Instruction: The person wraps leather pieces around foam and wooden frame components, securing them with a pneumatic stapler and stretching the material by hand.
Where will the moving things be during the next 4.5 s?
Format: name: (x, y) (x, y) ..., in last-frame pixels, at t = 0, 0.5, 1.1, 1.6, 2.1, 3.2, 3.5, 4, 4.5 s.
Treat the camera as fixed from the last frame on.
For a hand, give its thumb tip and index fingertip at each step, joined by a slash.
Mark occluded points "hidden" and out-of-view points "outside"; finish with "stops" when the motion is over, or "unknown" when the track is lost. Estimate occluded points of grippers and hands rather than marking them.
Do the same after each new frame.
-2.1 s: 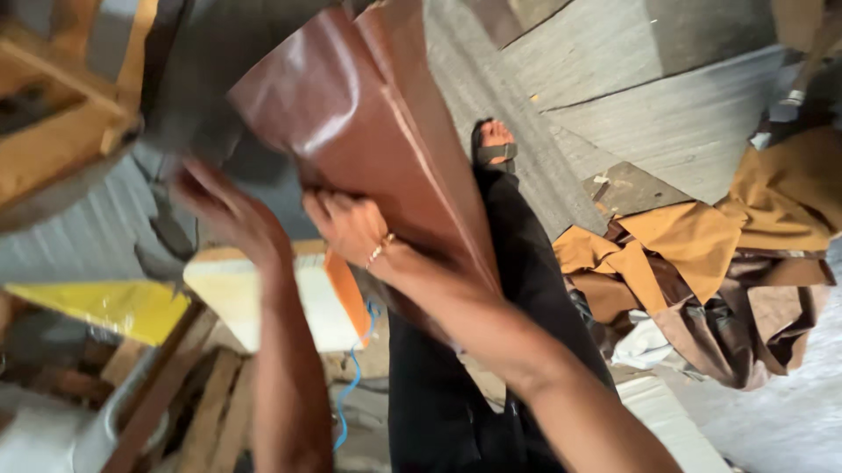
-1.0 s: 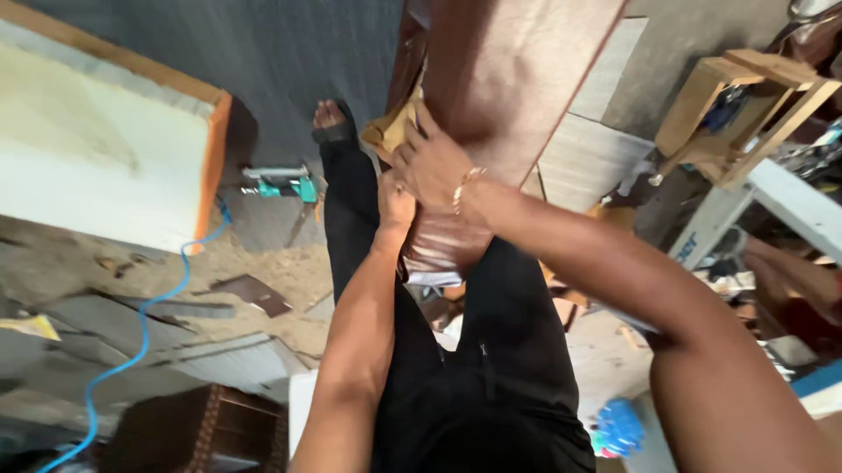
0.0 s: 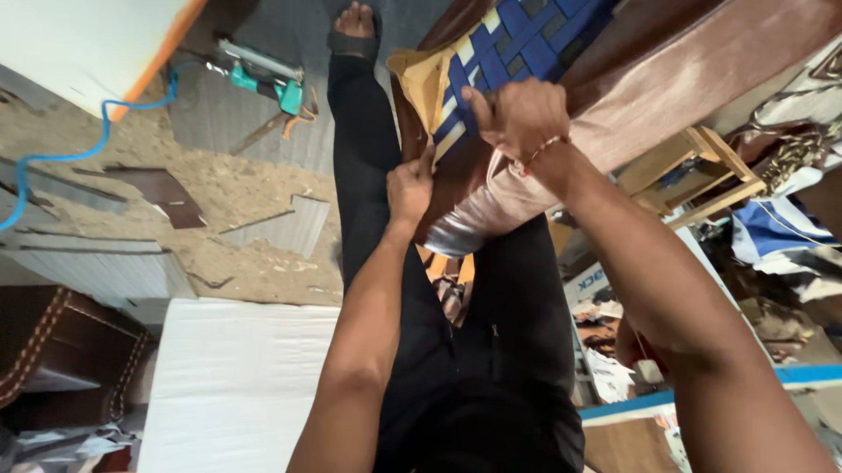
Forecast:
brown leather-covered wooden seat frame with blue webbing: (559, 85) (567, 83) (558, 85) (502, 119) (479, 60) (565, 78) (550, 77) (502, 29) (549, 48)
left hand: (432, 149)/(431, 170) (443, 147)/(440, 170) (483, 141)/(476, 153) (442, 132)/(443, 145) (420, 116)/(434, 109) (492, 64)/(469, 91) (495, 65)/(477, 80) (444, 67)/(442, 60) (414, 50)/(412, 34)
right hand: (469, 96)/(507, 130) (509, 111)/(519, 111) (475, 109)/(500, 103) (530, 219)/(514, 207) (569, 227)/(555, 199) (457, 155)/(493, 121) (554, 184)/(588, 164) (597, 117)/(577, 89) (668, 156)/(662, 107)

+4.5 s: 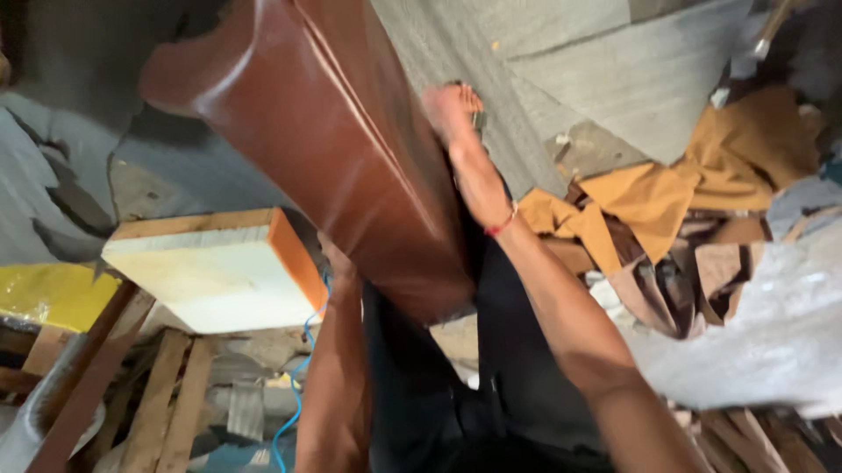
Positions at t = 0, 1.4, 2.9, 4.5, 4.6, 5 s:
brown leather-covered wooden seat frame with blue webbing: (349, 151) (386, 196) (393, 103) (409, 112) (410, 117) (401, 109)
teal pneumatic stapler with blue hose: (341, 256) (341, 256) (341, 256) (341, 256) (359, 253) (401, 247)
left hand: (323, 216)/(331, 197) (344, 208)/(353, 192) (418, 189)/(432, 189) unknown
right hand: (449, 146)/(437, 92) (492, 252)/(481, 234) (407, 169)/(408, 156) (442, 175)/(459, 153) (441, 185)/(457, 168) (436, 166)/(453, 150)

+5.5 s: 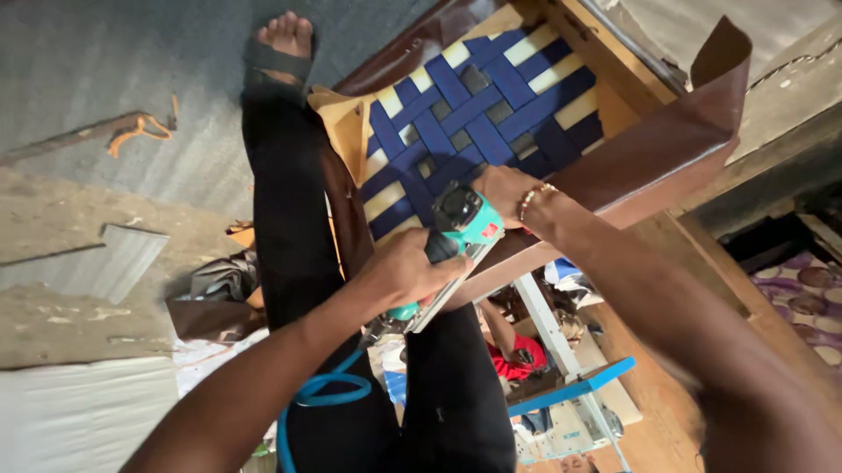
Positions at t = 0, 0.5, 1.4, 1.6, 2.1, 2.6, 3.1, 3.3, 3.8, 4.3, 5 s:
brown leather-covered wooden seat frame with blue webbing: (507, 145) (503, 149) (489, 153) (485, 155) (438, 177) (433, 171) (433, 170) (436, 167) (452, 154) (442, 174) (455, 172)
teal pneumatic stapler with blue hose: (445, 252) (413, 273) hidden hidden hidden hidden hidden hidden hidden hidden (314, 302)
left hand: (465, 266)/(449, 274) (430, 275)/(404, 294) (319, 147)/(321, 130) (357, 304)/(352, 295) (377, 279)/(369, 251) (399, 272)/(396, 254) (396, 313)/(367, 284) (404, 318)/(384, 286) (346, 250)/(336, 227) unknown
right hand: (494, 210)/(489, 205) (467, 209)/(478, 208) (481, 200)/(488, 200) (459, 201)/(474, 194) (412, 301)/(391, 289) (407, 278)/(416, 255) (402, 279)/(419, 267) (414, 274)/(426, 268) (416, 277)/(427, 270) (411, 292)/(420, 287) (386, 283)/(391, 278)

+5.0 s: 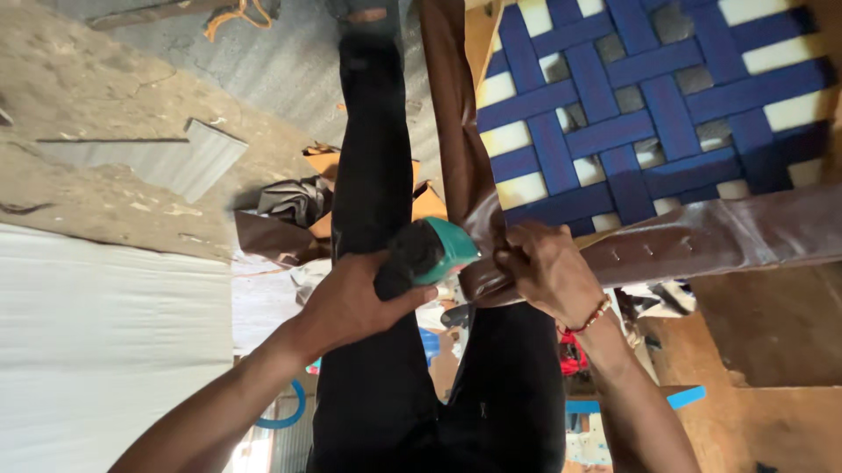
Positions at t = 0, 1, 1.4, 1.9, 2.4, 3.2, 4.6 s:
brown leather-covered wooden seat frame with blue webbing: (631, 138) (639, 141) (633, 137) (630, 123) (630, 130) (644, 139) (662, 141)
teal pneumatic stapler with blue hose: (424, 259) (458, 261) (417, 208) (461, 239) (450, 230) (433, 288) outside
left hand: (425, 291)/(411, 267) (447, 294)/(428, 271) (438, 248)/(414, 201) (504, 297)/(455, 224) (498, 288)/(448, 214) (448, 319)/(433, 307) outside
right hand: (502, 255)/(509, 250) (508, 250)/(515, 230) (519, 290)/(508, 276) (524, 273)/(517, 253) (506, 252)/(511, 235) (492, 245)/(499, 228) (542, 237)/(551, 204)

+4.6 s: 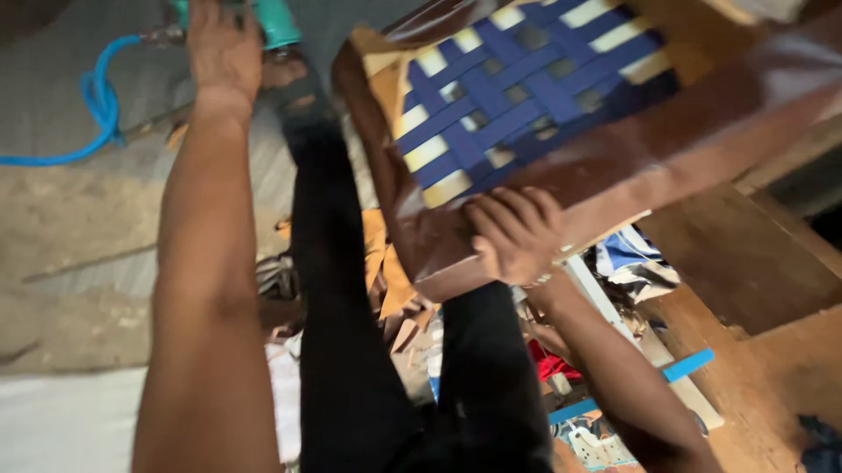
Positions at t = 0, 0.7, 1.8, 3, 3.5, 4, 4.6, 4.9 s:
brown leather-covered wooden seat frame with blue webbing: (539, 125) (568, 110) (607, 104) (658, 103) (652, 113) (620, 100) (577, 107) (595, 100)
teal pneumatic stapler with blue hose: (243, 20) outside outside outside outside outside outside (183, 33)
left hand: (275, 47)/(263, 24) (473, 135)/(460, 131) outside outside outside (646, 53)/(640, 45) outside (174, 55)/(158, 26)
right hand: (472, 231)/(474, 202) (638, 109)/(702, 91) (703, 101)/(680, 71) (753, 11)/outside (712, 6)/outside (685, 45)/(706, 34) (702, 110)/(707, 97) unknown

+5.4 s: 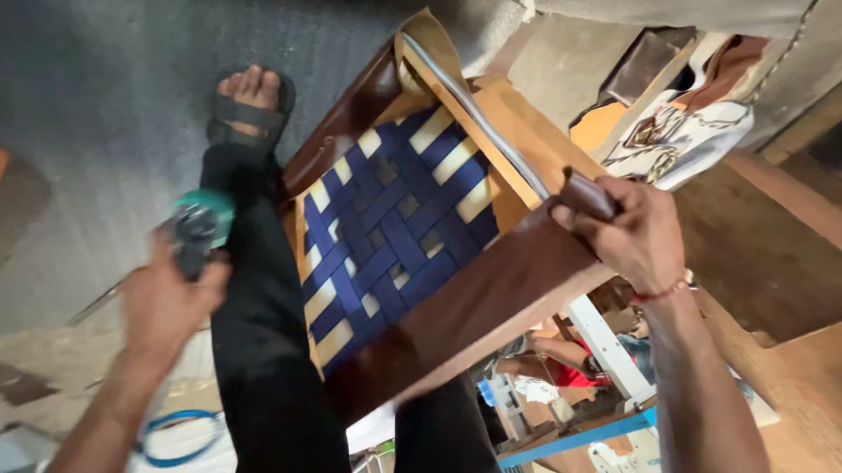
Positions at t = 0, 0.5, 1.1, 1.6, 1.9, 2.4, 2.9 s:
brown leather-covered wooden seat frame with blue webbing: (428, 236) (453, 221) (449, 234) (445, 244) (442, 248) (433, 241) (433, 240)
teal pneumatic stapler with blue hose: (195, 236) (502, 278) (450, 325) (384, 354) (360, 384) (385, 378) (353, 396)
left hand: (218, 258)/(170, 234) (520, 286)/(459, 251) (464, 328)/(431, 306) (395, 357)/(361, 351) (373, 381)/(359, 374) (403, 368)/(379, 376) (385, 386)/(353, 400)
right hand: (561, 215)/(573, 206) (545, 203)/(569, 198) (540, 211)/(564, 204) (542, 213)/(560, 203) (535, 213)/(553, 200) (542, 208)/(563, 197) (547, 209)/(563, 195)

